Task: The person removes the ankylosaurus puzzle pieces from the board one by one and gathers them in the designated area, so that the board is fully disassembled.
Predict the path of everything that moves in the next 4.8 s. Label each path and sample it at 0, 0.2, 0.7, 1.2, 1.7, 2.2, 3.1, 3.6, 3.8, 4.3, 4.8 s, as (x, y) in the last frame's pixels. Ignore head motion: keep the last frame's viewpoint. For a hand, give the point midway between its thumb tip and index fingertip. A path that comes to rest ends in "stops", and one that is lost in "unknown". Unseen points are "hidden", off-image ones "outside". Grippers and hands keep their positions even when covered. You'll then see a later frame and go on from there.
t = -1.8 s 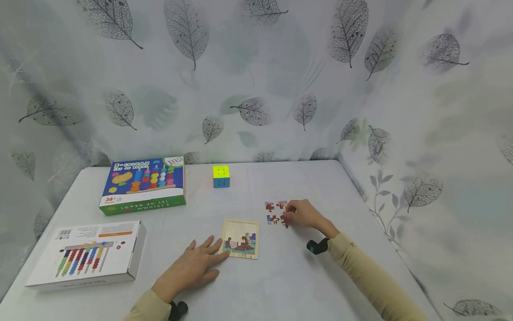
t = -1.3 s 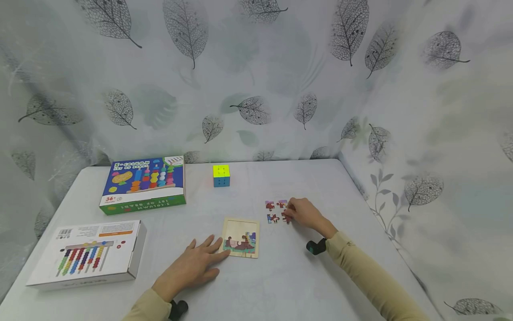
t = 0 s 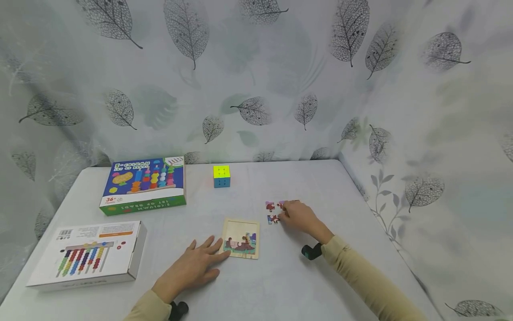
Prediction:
blue and purple edge puzzle piece: (252, 237) (252, 237) (252, 237) (252, 237) (253, 237) (253, 235) (286, 225) (300, 220) (301, 219) stops
right hand: (283, 217) (264, 227) (254, 241) (254, 239) (255, 241) (256, 238) (293, 228) (306, 223) (307, 221) (306, 217) (305, 217)

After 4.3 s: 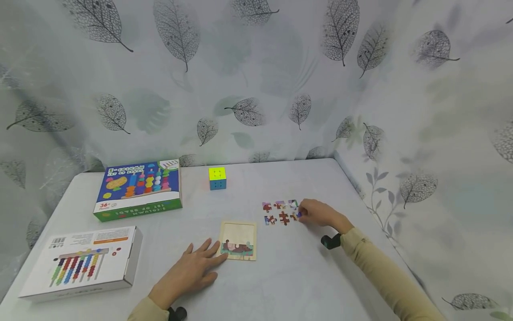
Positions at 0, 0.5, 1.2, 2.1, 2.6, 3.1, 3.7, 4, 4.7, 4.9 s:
corner puzzle piece with dinosaur tail: (226, 248) (226, 248) (226, 248) (226, 247) (225, 248) (225, 248) (226, 247) (231, 242) (265, 231) (274, 234)
right hand: (302, 217) (301, 217) (282, 213) (230, 250) (229, 250) (229, 250) (229, 244) (236, 239) (269, 226) (276, 229)

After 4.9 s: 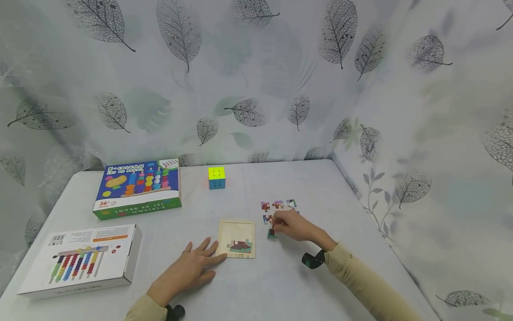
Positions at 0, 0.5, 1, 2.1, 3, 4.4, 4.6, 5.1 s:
right hand: (274, 228) (275, 229) (272, 228) (246, 237) (239, 250) stops

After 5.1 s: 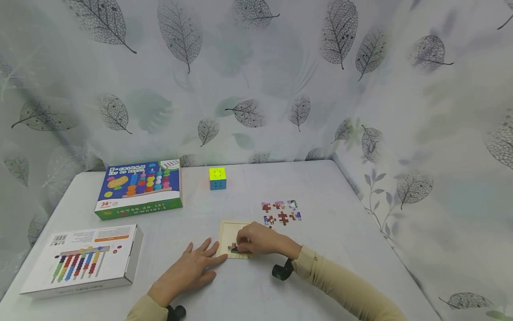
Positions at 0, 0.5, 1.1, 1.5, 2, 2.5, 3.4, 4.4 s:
red and green edge puzzle piece: (235, 248) (247, 235) (279, 232) (284, 233) stops
right hand: (239, 249) (253, 236) (283, 231) (289, 232) (290, 227) (289, 227) (246, 243) (246, 247)

